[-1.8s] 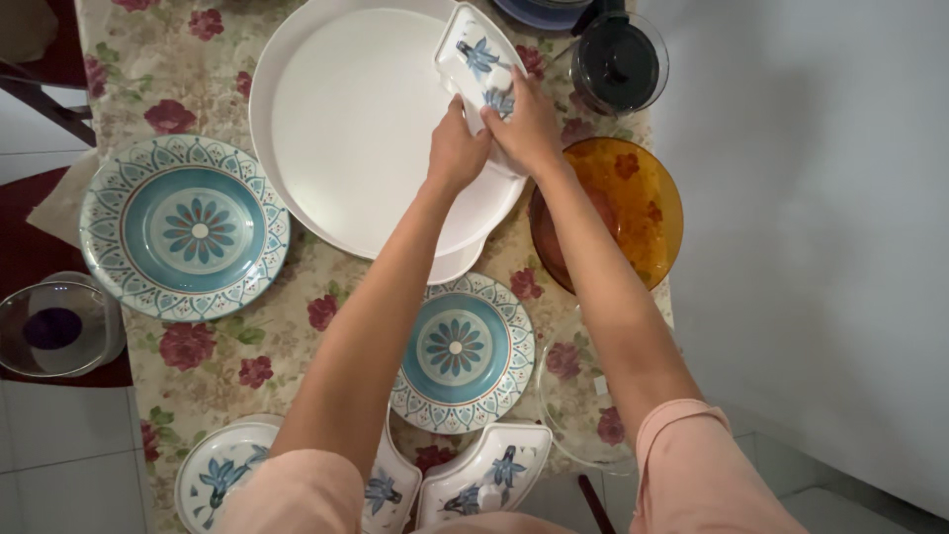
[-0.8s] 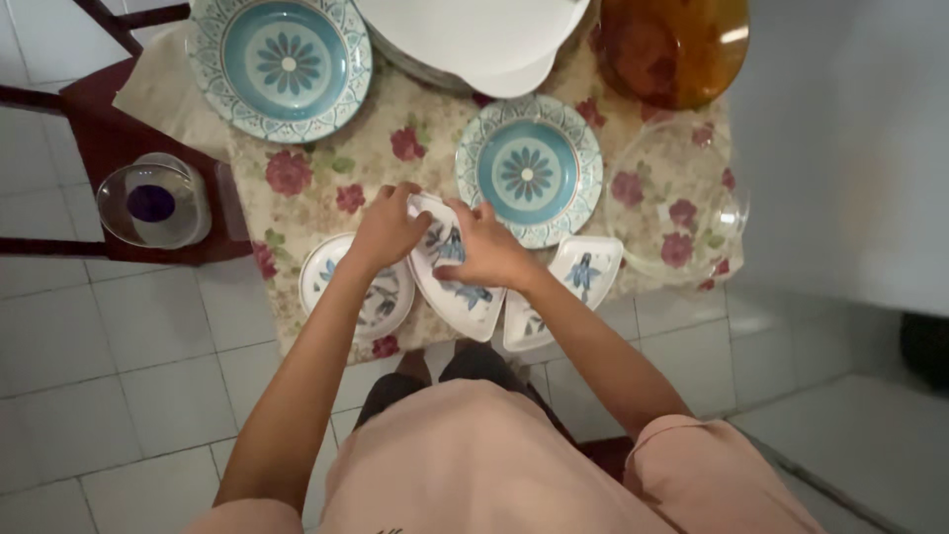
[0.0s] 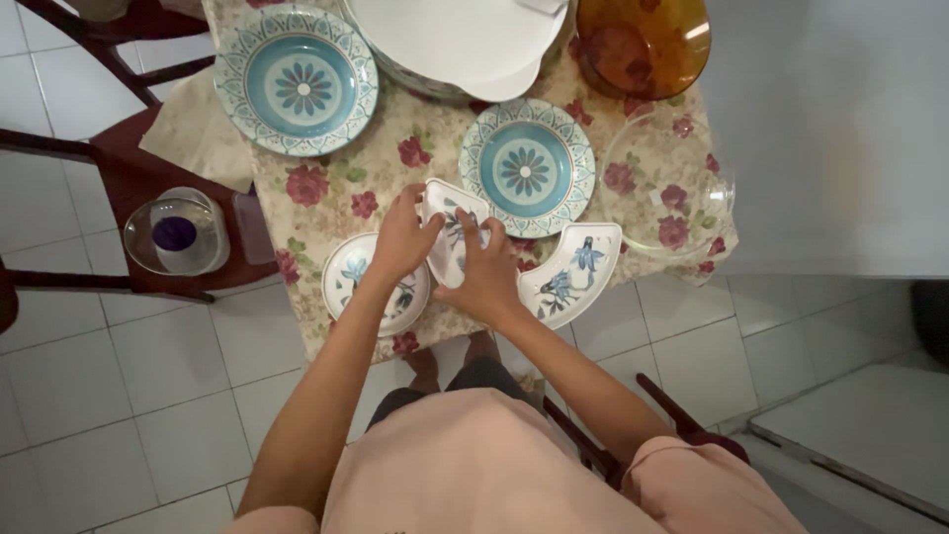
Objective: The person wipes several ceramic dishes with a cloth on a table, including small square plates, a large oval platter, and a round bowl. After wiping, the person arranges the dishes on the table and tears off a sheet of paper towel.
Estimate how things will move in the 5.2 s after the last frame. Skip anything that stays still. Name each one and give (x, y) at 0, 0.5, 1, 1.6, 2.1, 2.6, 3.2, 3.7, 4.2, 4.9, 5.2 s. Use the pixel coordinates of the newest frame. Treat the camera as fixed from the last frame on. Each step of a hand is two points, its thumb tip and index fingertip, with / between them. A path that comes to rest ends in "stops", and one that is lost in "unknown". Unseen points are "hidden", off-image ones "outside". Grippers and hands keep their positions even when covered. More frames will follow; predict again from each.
curved white lidded dish with blue flowers: (460, 240) (469, 57) outside (391, 8) (407, 18) (407, 18) (407, 18) (407, 18) (399, 12) outside outside
curved white lidded dish with blue flowers: (572, 276) (572, 276) (572, 276) (572, 276) (572, 276) (570, 273) (570, 278) (565, 132) (553, 29) (504, 8) (495, 19)
left hand: (440, 218)/(421, 187) (438, 114)/(423, 103) (418, 38)/(414, 37) (410, 56)/(385, 61) (471, 142)/(469, 142) (543, 271)/(541, 253) (539, 274)/(546, 256) (521, 133)/(523, 118) (483, 44)/(465, 11) (426, 42)/outside (439, 33)/outside
right hand: (440, 290)/(461, 207) (439, 105)/(483, 18) (420, 33)/outside (413, 46)/outside (503, 64)/(512, 24) (568, 261)/(615, 239) (540, 264)/(619, 241) (570, 118)/(609, 87) outside outside (513, 13)/(549, 23)

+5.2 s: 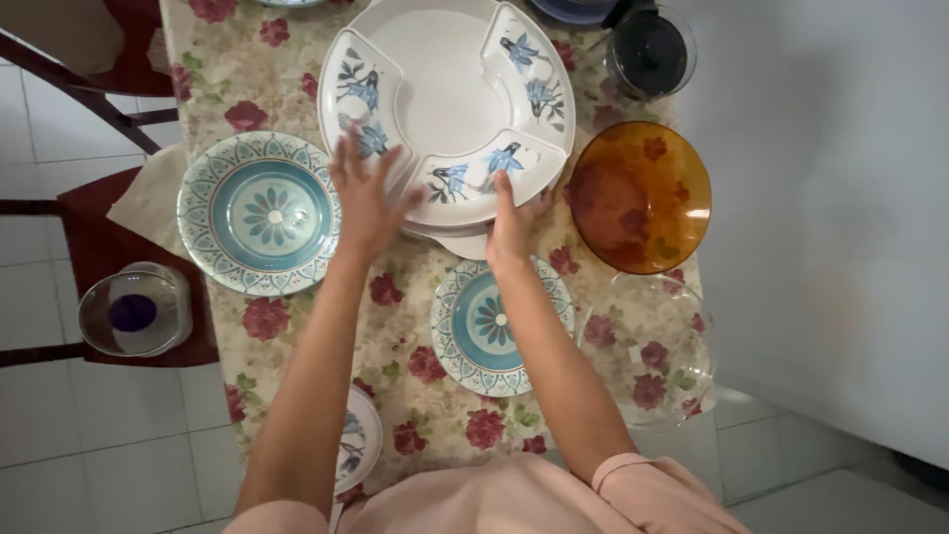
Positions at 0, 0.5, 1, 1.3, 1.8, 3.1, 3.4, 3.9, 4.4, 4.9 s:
curved white lidded dish with blue flowers: (531, 71) (531, 71) (531, 71) (525, 74) (529, 78) (542, 91) stops
round white lidded bowl with blue flowers: (350, 441) (350, 441) (350, 441) (350, 441) (350, 441) (321, 437) (331, 398) (421, 218) (459, 97) (454, 106)
left hand: (419, 193)/(399, 146) (450, 243)/(448, 150) (458, 246)/(463, 155) (437, 166)/(368, 100) (418, 155)/(320, 116) (320, 428)/(279, 405) (318, 393)/(290, 378) (390, 226)/(353, 198) (430, 113)/(403, 109) (435, 111)/(399, 105)
right hand: (501, 179)/(542, 177) (497, 190)/(554, 158) (525, 175)/(551, 141) (521, 119)/(538, 72) (505, 123)/(530, 69) (342, 411)/(362, 377) (356, 383)/(377, 349) (455, 210)/(486, 179) (487, 92)/(515, 65) (480, 101)/(503, 84)

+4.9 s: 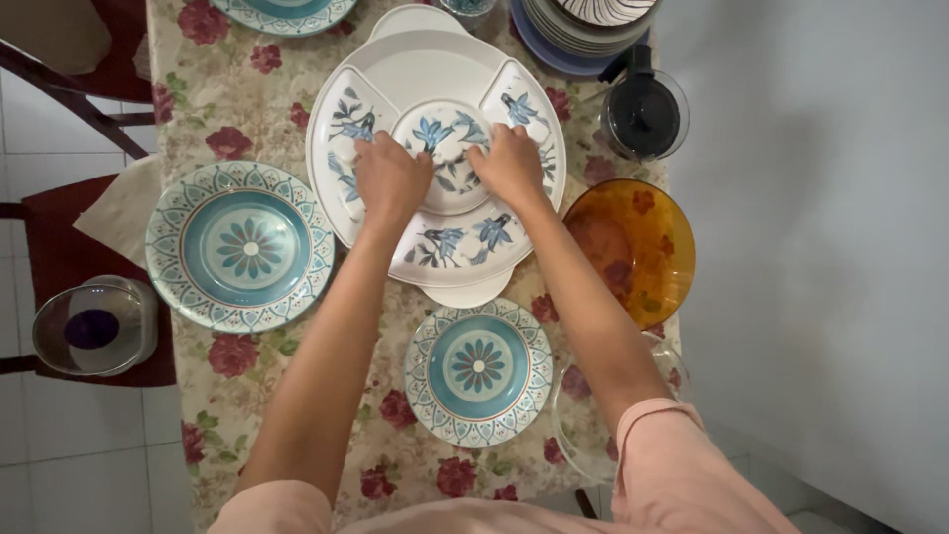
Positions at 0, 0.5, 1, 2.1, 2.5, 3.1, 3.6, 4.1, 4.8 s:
curved white lidded dish with blue flowers: (350, 148) (350, 148) (350, 148) (348, 166) (346, 161) (350, 164) (352, 156) (355, 166) (358, 166)
small textured glass jar: (466, 6) (466, 6) (466, 6) (466, 6) (466, 6) (466, 6) (466, 6) outside outside
left hand: (424, 156)/(387, 147) (433, 154)/(386, 147) (433, 163)/(406, 161) (377, 178)/(339, 141) (382, 186)/(332, 139) (342, 135)/(306, 128) (348, 128)/(296, 110) (360, 90)/(309, 51) (360, 72)/(326, 34)
right hand: (470, 149)/(495, 132) (466, 149)/(498, 131) (467, 154)/(500, 128) (485, 210)/(512, 127) (494, 233)/(522, 132) (520, 110)/(553, 110) (505, 78)/(551, 47) outside outside

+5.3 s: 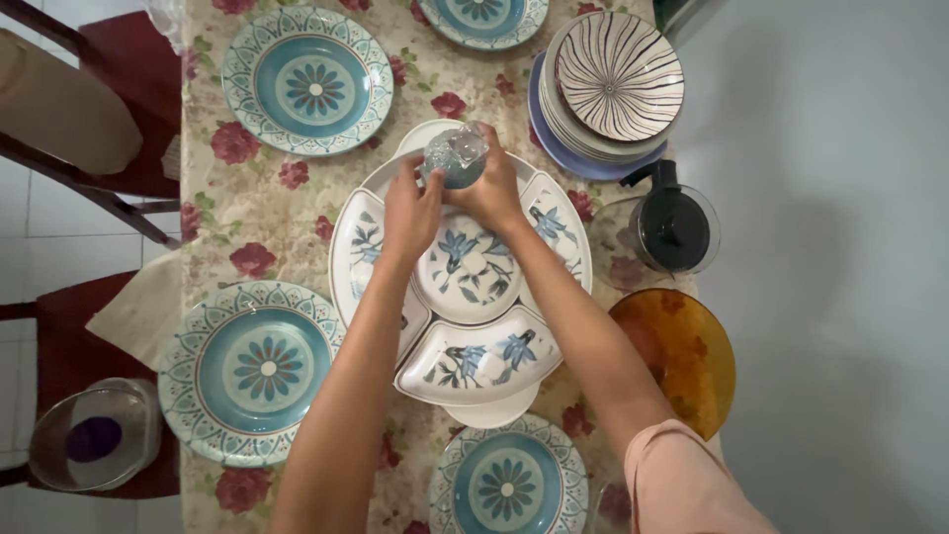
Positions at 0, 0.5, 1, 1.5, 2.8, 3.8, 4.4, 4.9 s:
beige paper towel roll: (62, 111) (62, 111) (62, 111) (62, 111) (62, 111) (62, 111) (57, 99) (76, 21)
left hand: (438, 170)/(422, 157) (365, 244)/(330, 221) (386, 301)/(352, 287) (372, 301)/(316, 288) outside outside outside outside
right hand: (431, 186)/(473, 124) (504, 211)/(547, 164) (539, 265)/(585, 252) (534, 283)/(583, 263) unknown

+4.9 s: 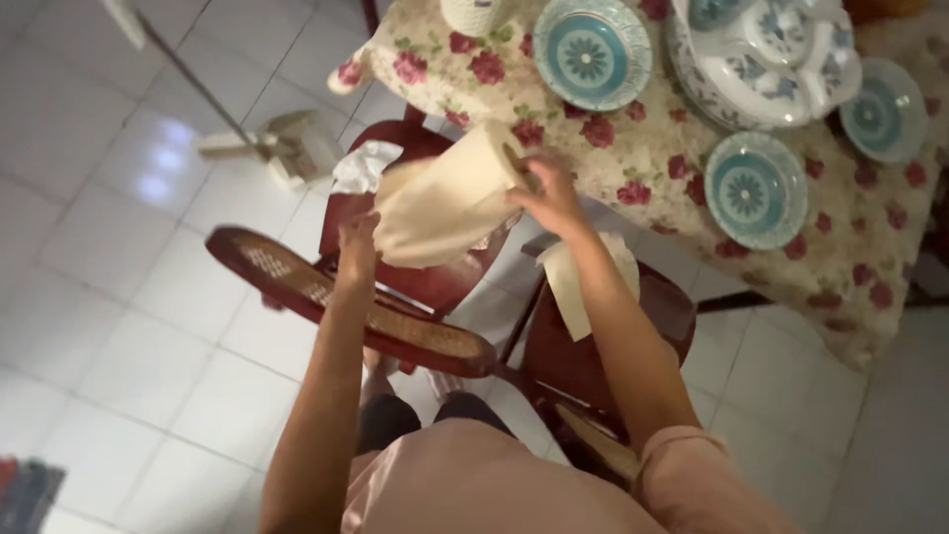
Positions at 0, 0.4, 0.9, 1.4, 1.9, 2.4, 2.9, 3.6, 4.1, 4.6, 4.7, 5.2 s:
beige paper towel roll: (449, 196) (445, 177) (462, 132) (441, 125) (441, 108) (461, 156) (436, 227) (434, 244) (431, 258) (430, 262) (430, 259) (353, 242)
left hand: (369, 218)/(364, 222) (358, 145)/(349, 152) (352, 90)/(347, 79) (315, 85)/(353, 87) (300, 77)/(339, 82) (362, 138)/(390, 145) (478, 114)/(471, 81) (435, 66)/(450, 80) (430, 107)/(445, 95) (413, 104)/(442, 106) (412, 101)/(438, 107) (314, 128)/(305, 106)
right hand: (503, 201)/(507, 180) (538, 174)/(540, 153) (574, 147)/(596, 125) (538, 214)/(543, 198) (544, 220)/(551, 187) (518, 134)/(546, 78) (444, 162)/(489, 157) (509, 198)/(521, 192) (487, 169)/(477, 122) (475, 170)/(458, 158) (467, 173)/(456, 162) (301, 128)/(321, 126)

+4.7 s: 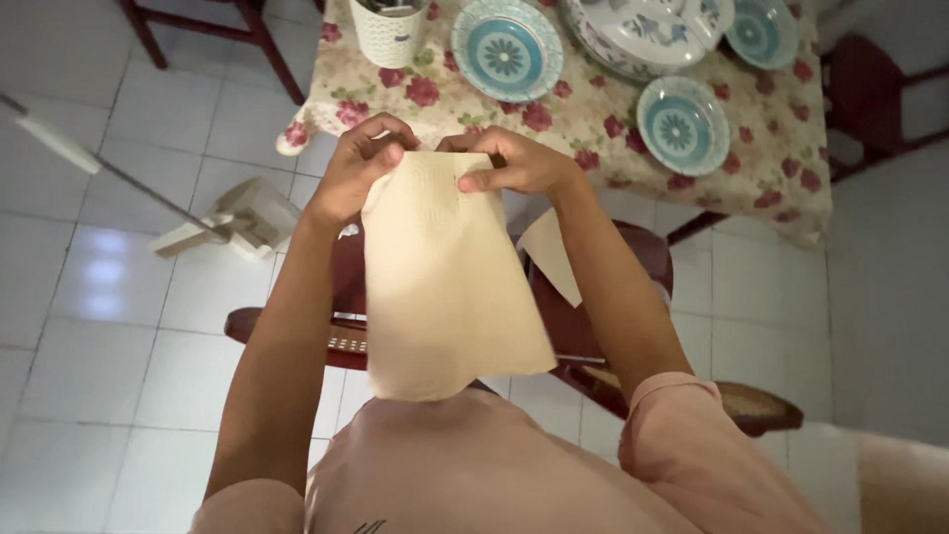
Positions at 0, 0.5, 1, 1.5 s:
beige paper towel roll: (442, 274) (361, 291) outside outside
left hand: (396, 147)/(411, 143) (327, 197)/(303, 181) outside outside
right hand: (462, 191)/(445, 184) (326, 202)/(333, 193) outside outside

